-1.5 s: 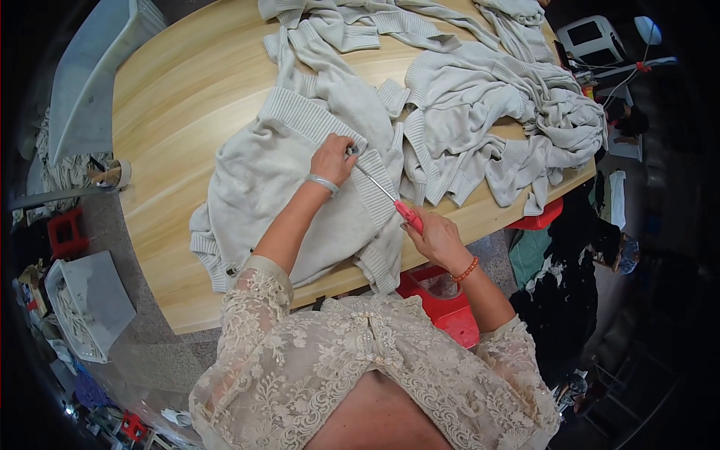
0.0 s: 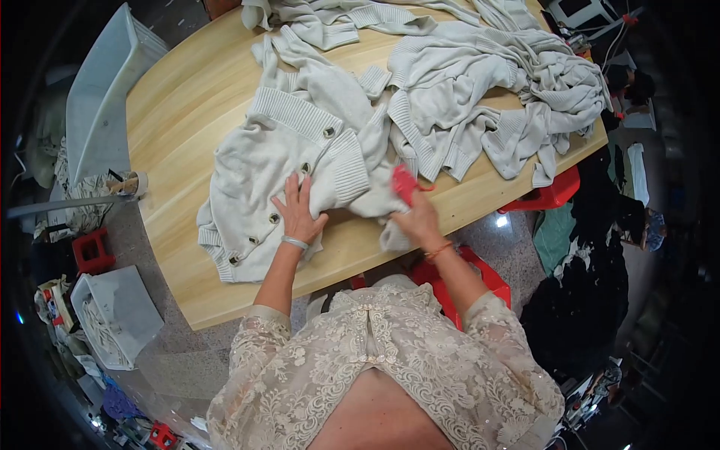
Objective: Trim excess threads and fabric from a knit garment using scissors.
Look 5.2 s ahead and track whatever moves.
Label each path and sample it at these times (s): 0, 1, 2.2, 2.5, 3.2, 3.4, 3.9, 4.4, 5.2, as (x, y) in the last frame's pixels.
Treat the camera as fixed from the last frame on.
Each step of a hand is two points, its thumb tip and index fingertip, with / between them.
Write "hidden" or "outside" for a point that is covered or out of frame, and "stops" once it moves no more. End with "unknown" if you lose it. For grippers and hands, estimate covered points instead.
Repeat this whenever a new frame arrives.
red-handled tool with long metal tip: (404, 183) (485, 155) (266, 41) (257, 77) (370, 159) (369, 154) (406, 154) (398, 127) (365, 207)
light grey buttoned knit cardigan: (349, 118) (359, 130) (280, 178) (274, 184) (283, 179) (282, 172) (282, 208) (275, 181) (275, 181)
left hand: (325, 216)/(308, 176) (302, 118)/(329, 106) (222, 276)/(222, 258) (237, 267)/(228, 263) (260, 250)/(246, 236) (257, 261)/(254, 255) (221, 308)/(224, 307) (267, 261)/(256, 251) (375, 201)/(374, 169)
right hand: (394, 214)/(406, 191) (460, 176)/(466, 148) (284, 74)/(280, 73) (262, 108)/(275, 85) (380, 181)/(380, 165) (380, 181)/(381, 163) (402, 192)/(400, 180) (406, 142)/(411, 131) (383, 218)/(387, 205)

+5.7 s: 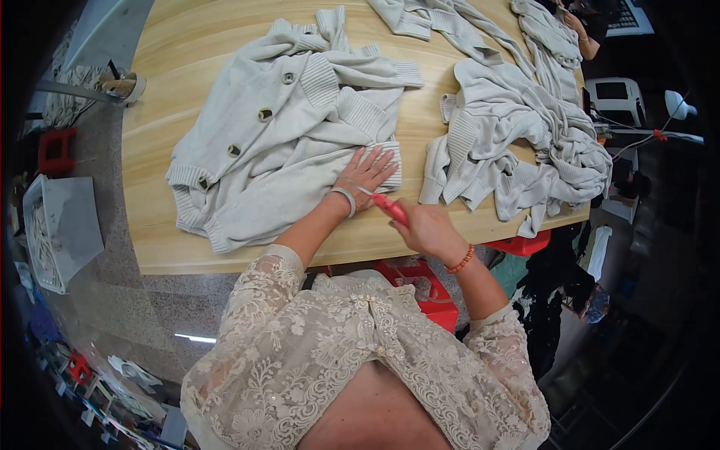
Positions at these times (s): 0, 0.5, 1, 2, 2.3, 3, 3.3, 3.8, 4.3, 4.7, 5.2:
red-handled tool with long metal tip: (387, 206) (394, 214) (301, 219) (334, 230) (349, 178) (314, 53) (337, 35) (387, 177) (285, 218) (335, 205) (361, 211)
light grey buttoned knit cardigan: (287, 144) (287, 144) (287, 144) (287, 144) (287, 144) (277, 132) (269, 130) (282, 142) (281, 139) stops
left hand: (383, 197)/(396, 165) (320, 206)/(310, 172) (318, 209)/(312, 178) (319, 211)/(311, 178) (277, 198)/(262, 175) (207, 189)/(205, 172) (183, 204)/(181, 185) (234, 219)/(230, 207) (229, 215)/(226, 209) (270, 189)/(262, 178) (298, 178)/(294, 164)
right hand: (398, 223)/(403, 208) (401, 227)/(400, 213) (316, 230)/(323, 218) (343, 246)/(350, 232) (350, 197)/(371, 198) (296, 68)/(313, 75) (323, 59)/(331, 69) (393, 193)/(400, 182) (302, 226)/(304, 212) (339, 222)/(345, 207) (363, 226)/(370, 216)

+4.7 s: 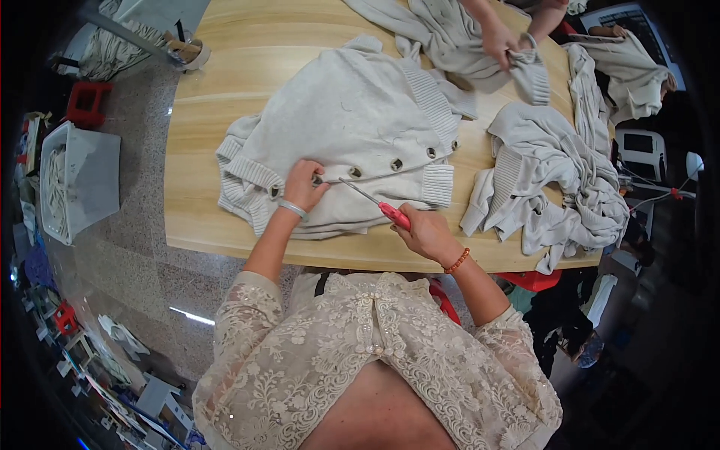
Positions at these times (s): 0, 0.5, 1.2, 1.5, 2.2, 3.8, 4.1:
red-handled tool with long metal tip: (390, 213) (413, 223) (440, 223) (442, 230) (457, 225) (544, 198) (398, 175)
light grey buttoned knit cardigan: (461, 39) (461, 39) (461, 39) (461, 39) (461, 39) (476, 89) (389, 135)
left hand: (325, 185)/(321, 172) (357, 180)/(356, 165) (390, 173)/(392, 162) (399, 175)/(400, 166) (434, 160)/(435, 149) outside (218, 97)/(201, 81)
right hand: (392, 229)/(399, 217) (413, 237)/(419, 229) (436, 238)/(444, 233) (439, 242)/(447, 240) (453, 237)/(459, 236) (528, 209)/(535, 198) (402, 213)/(403, 187)

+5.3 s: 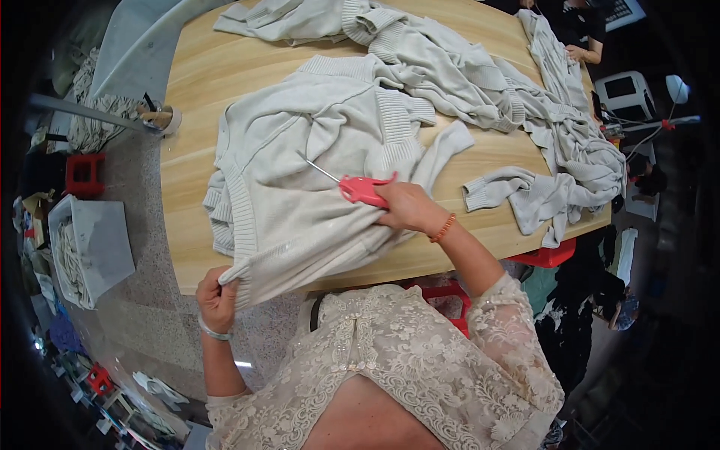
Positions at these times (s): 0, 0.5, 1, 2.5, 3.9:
red-handled tool with long metal tip: (360, 190) (419, 179) (412, 148) (443, 203) (303, 248)
left hand: (233, 277)/(234, 271) (239, 249)/(241, 246) (236, 246)/(234, 241) unknown
right hand: (377, 219)/(381, 200) (431, 201)/(435, 192) (408, 165)/(420, 163) (440, 218)/(445, 202) (317, 254)/(324, 242)

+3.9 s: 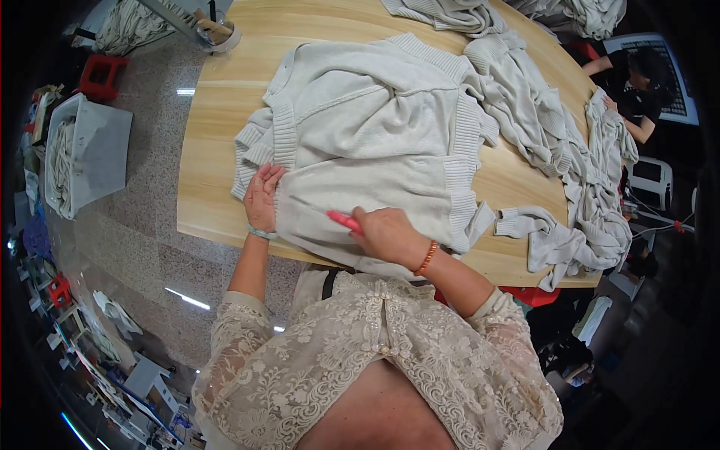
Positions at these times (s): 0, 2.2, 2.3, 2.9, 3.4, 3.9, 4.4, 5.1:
red-handled tool with long metal tip: (343, 220) (494, 50) (512, 61) (480, 161) (452, 172) (481, 209) (421, 218) (398, 233)
light grey buttoned knit cardigan: (371, 152) (383, 142) (384, 144) (383, 155) (381, 162) (380, 166) (376, 157) (376, 157)
left hand: (258, 177)/(269, 164) (284, 131)/(285, 120) (284, 136)/(284, 125) (295, 194)/(307, 179) (289, 187)/(297, 173) (322, 197)/(323, 189) (325, 187)/(325, 181) (333, 204)/(330, 187)
right hand: (357, 231)/(367, 220) (484, 68)/(482, 55) (499, 75)/(497, 58) (468, 177)/(477, 171) (446, 196)/(459, 181) (472, 230)/(482, 199) (417, 233)/(417, 214) (402, 246)/(402, 227)

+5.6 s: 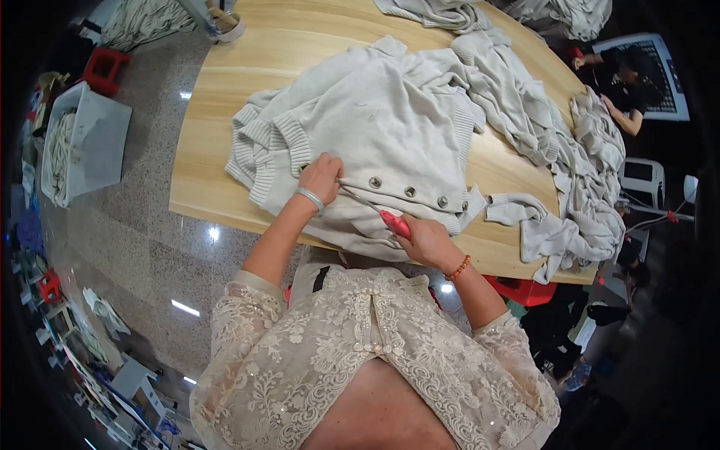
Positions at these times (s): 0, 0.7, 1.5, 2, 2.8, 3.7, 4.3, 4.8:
red-handled tool with long metal tip: (394, 223) (430, 235) (436, 255) (456, 268) (482, 249) (501, 172) (513, 186) (527, 181)
light grey buttoned knit cardigan: (506, 90) (506, 90) (506, 90) (506, 90) (506, 90) (507, 104) (508, 141) (484, 124)
left hand: (338, 183)/(338, 172) (375, 187)/(374, 174) (394, 204)/(396, 195) (424, 210)/(429, 203) (437, 216)/(440, 209) (415, 209)/(436, 183) (486, 198)/(492, 181) (511, 69)/(511, 40)
right hand: (397, 236)/(405, 226) (429, 249)/(438, 242) (436, 269)/(443, 265) (454, 279)/(459, 274) (478, 255)/(478, 262) (490, 183)/(493, 182) (491, 201)/(508, 188) (517, 197)/(516, 187)

